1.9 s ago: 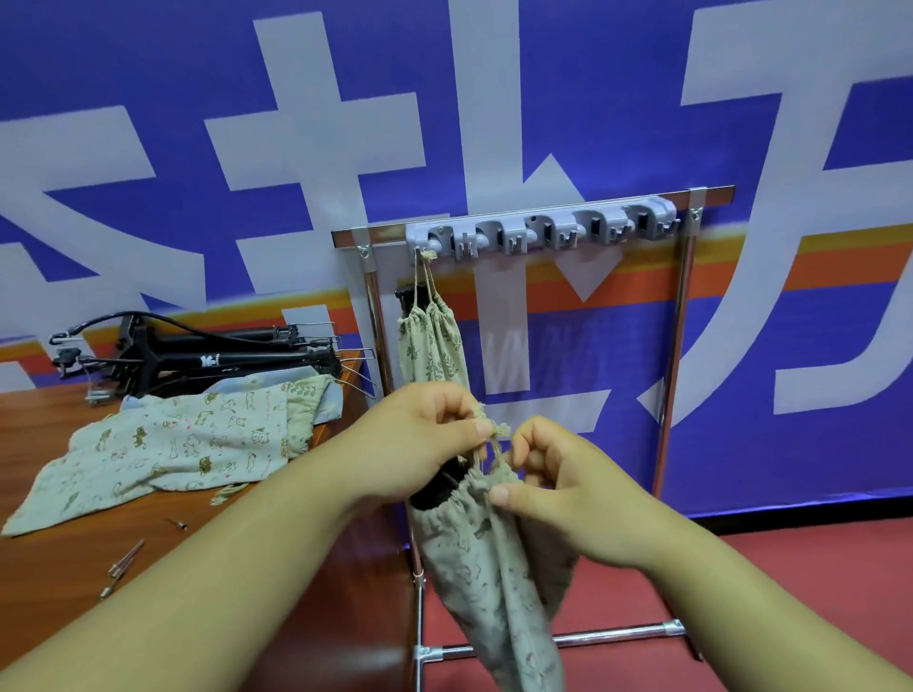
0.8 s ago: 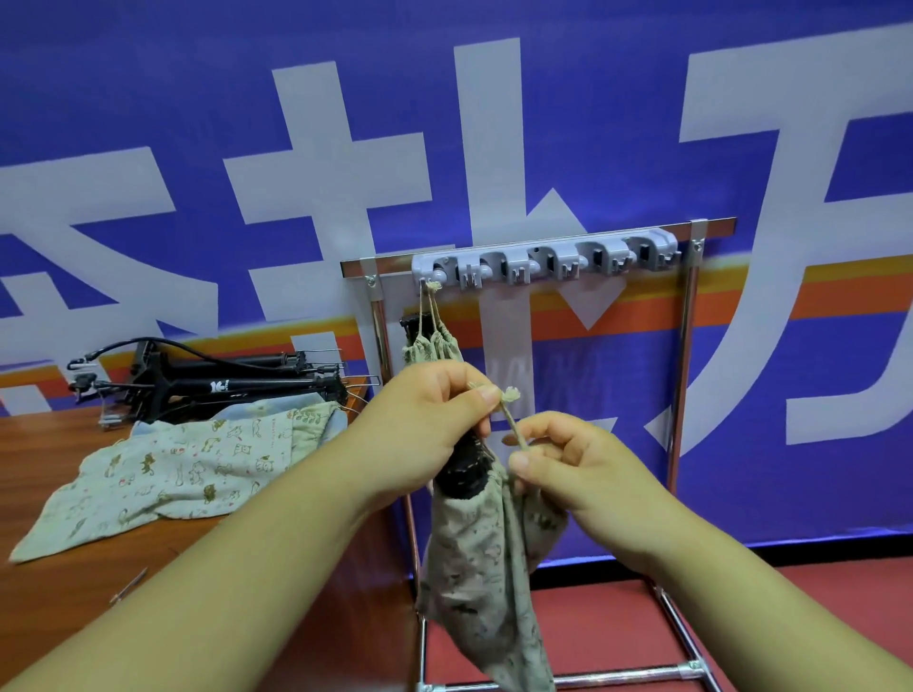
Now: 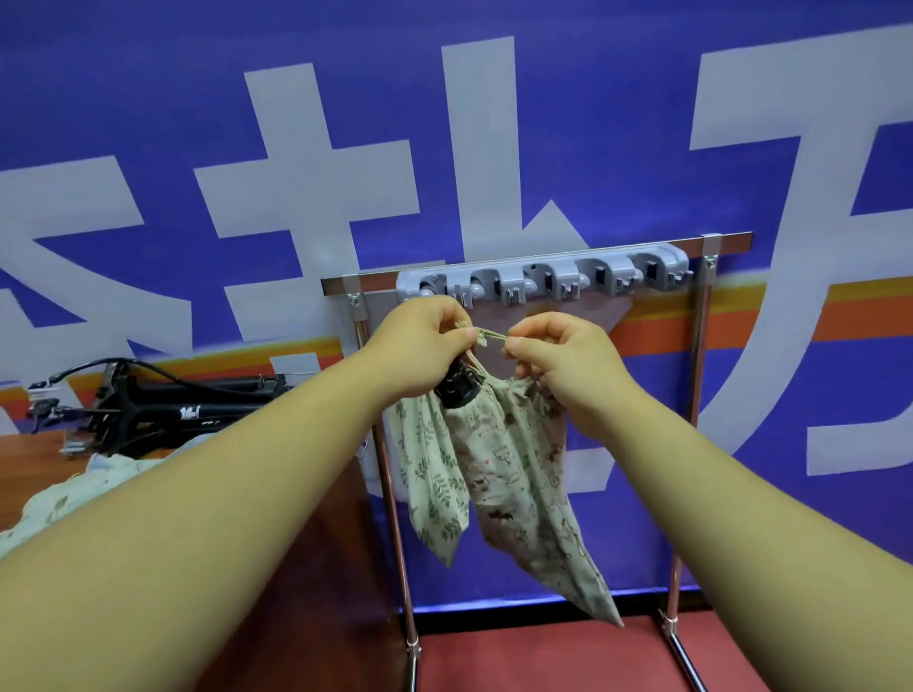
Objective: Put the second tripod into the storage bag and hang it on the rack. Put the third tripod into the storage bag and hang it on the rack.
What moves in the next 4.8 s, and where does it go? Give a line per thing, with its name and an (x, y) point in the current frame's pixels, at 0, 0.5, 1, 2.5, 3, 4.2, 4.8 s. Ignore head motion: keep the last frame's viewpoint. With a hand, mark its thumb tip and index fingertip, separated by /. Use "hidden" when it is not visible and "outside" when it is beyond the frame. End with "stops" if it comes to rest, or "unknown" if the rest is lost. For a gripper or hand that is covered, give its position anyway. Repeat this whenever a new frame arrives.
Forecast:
patterned drawstring bag containing a black tripod: (516, 471) (470, 387) (472, 412) (443, 423) stops
small metal inflation needle: hidden hidden hidden hidden outside hidden (84, 459)
left hand: (474, 327)/(471, 338) (442, 268)/(438, 276) (453, 307)/(443, 311) (48, 643)/(47, 630) (59, 650)/(62, 637) (45, 604)/(41, 617) (113, 441)/(122, 451)
right hand: (510, 348)/(512, 340) (465, 283)/(465, 282) (471, 336)/(479, 336) (73, 637)/(92, 610) (111, 625)/(99, 620) (101, 613)/(102, 616) (192, 436)/(184, 447)

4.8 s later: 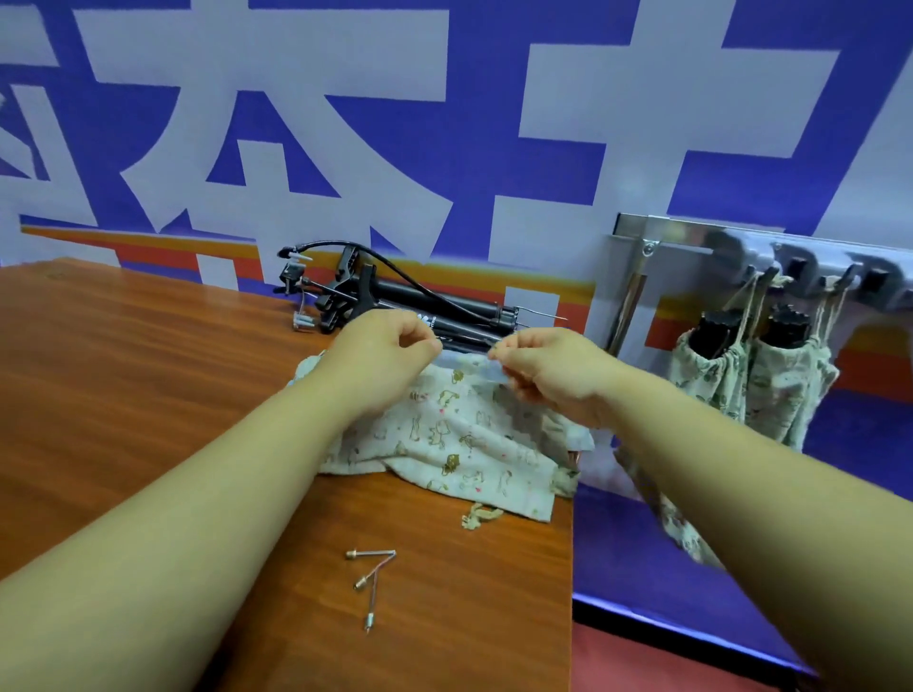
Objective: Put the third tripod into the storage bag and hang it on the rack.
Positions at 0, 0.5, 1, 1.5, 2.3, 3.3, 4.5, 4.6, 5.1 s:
animal-print drawstring bag: (449, 435) (449, 435) (449, 435) (449, 435) (465, 447) (428, 431) outside outside outside
black pump-like tripod with hose: (435, 301) (424, 297) (436, 283) (486, 243) (580, 340) (488, 343) outside outside (900, 472)
small metal inflation needle: (485, 355) (469, 288) hidden hidden hidden hidden outside outside outside
left hand: (436, 335)/(439, 349) (416, 352)/(428, 349) (448, 369)/(449, 363) (466, 363)/(466, 350) (492, 426)/(494, 430) (375, 322)/(373, 297) outside outside outside
right hand: (499, 355)/(492, 365) (459, 302)/(484, 307) (468, 304)/(491, 292) (541, 299)/(580, 304) (633, 421)/(677, 448) (514, 421)/(559, 437) outside outside outside

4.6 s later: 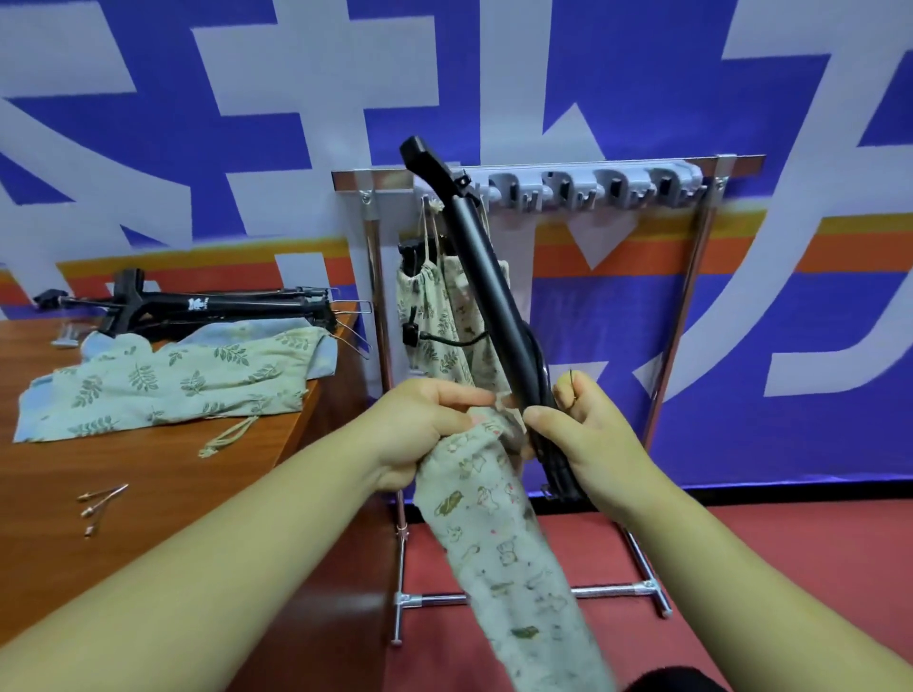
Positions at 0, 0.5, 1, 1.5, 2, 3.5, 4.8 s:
animal-print drawstring bag: (499, 549) (456, 506) (459, 475) (396, 489) (424, 491) stops
black pump-like tripod with hose: (496, 317) (460, 319) (506, 366) (530, 399) (552, 386) (522, 328) (555, 452)
small metal inflation needle: (572, 380) (521, 385) (570, 409) hidden hidden (658, 356) (618, 438)
left hand: (482, 432)/(496, 408) (461, 429)/(488, 401) (402, 423)/(418, 400) (394, 429)/(404, 403) (381, 436)/(399, 407) (397, 449)/(418, 424) (393, 439)/(414, 397)
right hand: (523, 414)/(567, 408) (484, 416)/(509, 405) (540, 436)/(577, 433) (599, 453)/(646, 436) (636, 436)/(688, 416) (635, 413)/(684, 394) (617, 484)/(657, 464)

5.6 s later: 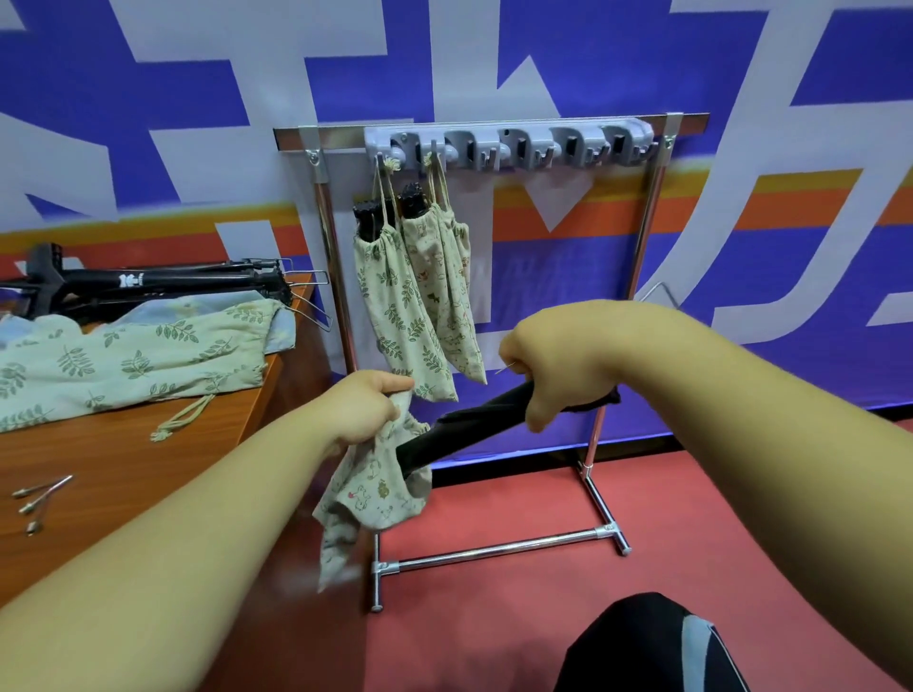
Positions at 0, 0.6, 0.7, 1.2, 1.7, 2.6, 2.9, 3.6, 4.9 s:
animal-print drawstring bag: (374, 485) (424, 497) (433, 499) (475, 483) (463, 482) (487, 500) (483, 510) (483, 519) (444, 517)
black pump-like tripod with hose: (478, 424) (488, 412) (483, 410) (437, 345) (431, 360) (460, 389) (459, 393) (475, 412) (441, 395)
small metal inflation needle: (533, 365) (493, 348) (484, 335) (539, 393) (517, 371) (468, 321) hidden hidden hidden
left hand: (385, 413)/(412, 379) (485, 456)/(488, 422) (485, 448)/(483, 426) (449, 398)/(450, 383) (440, 394)/(443, 375) (438, 382)/(449, 359) (436, 402)/(449, 369) (413, 433)/(432, 421) (452, 362)/(466, 352)
right hand: (528, 423)/(538, 379) (520, 412)/(532, 359) (501, 399)/(513, 349) (492, 422)/(537, 421) (503, 397)/(548, 396) (469, 336)/(515, 336) (465, 343)/(512, 339) (504, 392)/(552, 378) (478, 358)/(517, 363)

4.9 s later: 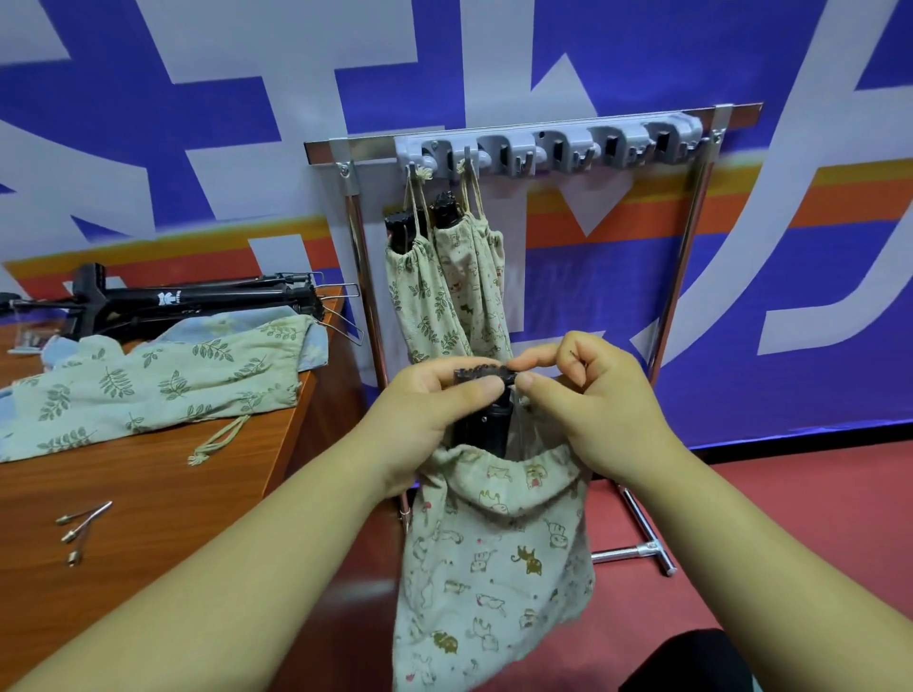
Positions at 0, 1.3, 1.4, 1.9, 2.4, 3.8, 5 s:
animal-print drawstring bag: (492, 556) (508, 535) (510, 536) (512, 536) (517, 564) (560, 519) (521, 558)
black pump-like tripod with hose: (485, 421) (475, 406) (477, 407) (474, 414) (467, 410) (464, 409) hidden
left hand: (496, 385)/(510, 373) (474, 360)/(481, 352) (475, 360)/(483, 353) (476, 366)/(480, 364) (466, 366)/(471, 374) (520, 423)/(509, 413) (506, 457)/(504, 443)
right hand: (523, 380)/(569, 388) (553, 417)/(559, 405) (557, 451)/(558, 411) (576, 384)/(569, 370) (478, 443)/(483, 424) (527, 394)/(541, 370) (511, 419)/(533, 388)

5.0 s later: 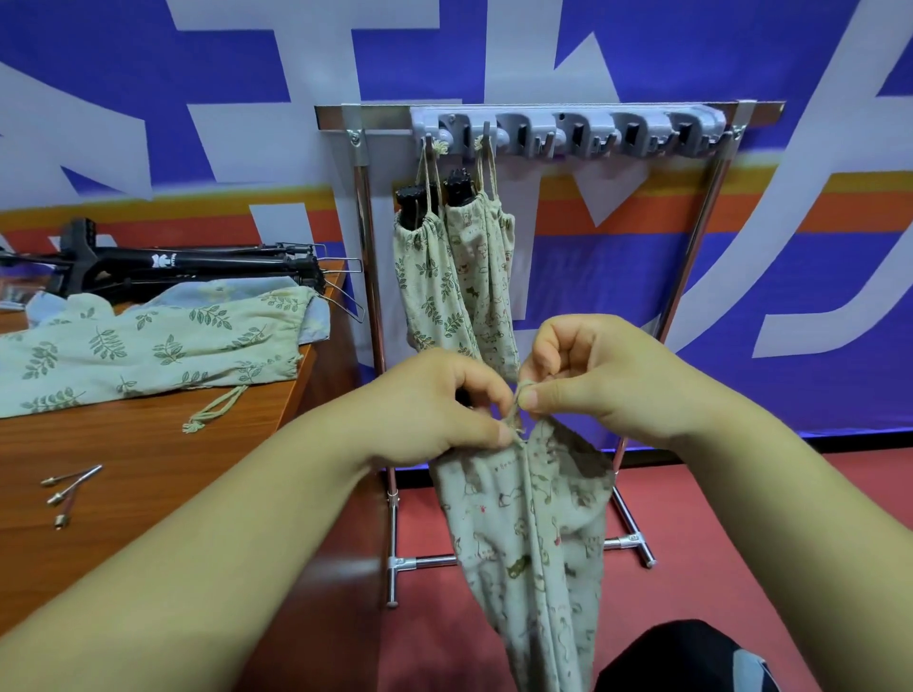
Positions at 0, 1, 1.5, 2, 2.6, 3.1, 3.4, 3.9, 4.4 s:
animal-print drawstring bag: (531, 542) (509, 509) (508, 478) (533, 488) (551, 480) (534, 475) (525, 521) (608, 408) (637, 306)
black pump-like tripod with hose: hidden (447, 403) (452, 392) (453, 400) (463, 446) (498, 414) (491, 414) (558, 333) (575, 219)
left hand: (518, 441)/(518, 427) (482, 342)/(483, 360) (475, 326)/(479, 345) (481, 332)/(480, 353) (512, 402)/(500, 409) (533, 363)/(536, 379) (525, 325)/(519, 357) (587, 282)/(593, 279) (595, 148)/(602, 156)
right hand: (525, 402)/(551, 372) (486, 420)/(514, 382) (493, 389)/(493, 384) (528, 376)/(520, 365) (532, 338)/(539, 324) (559, 344)/(557, 337) (568, 386)/(571, 374) (647, 275)/(653, 258) (644, 170)/(645, 153)

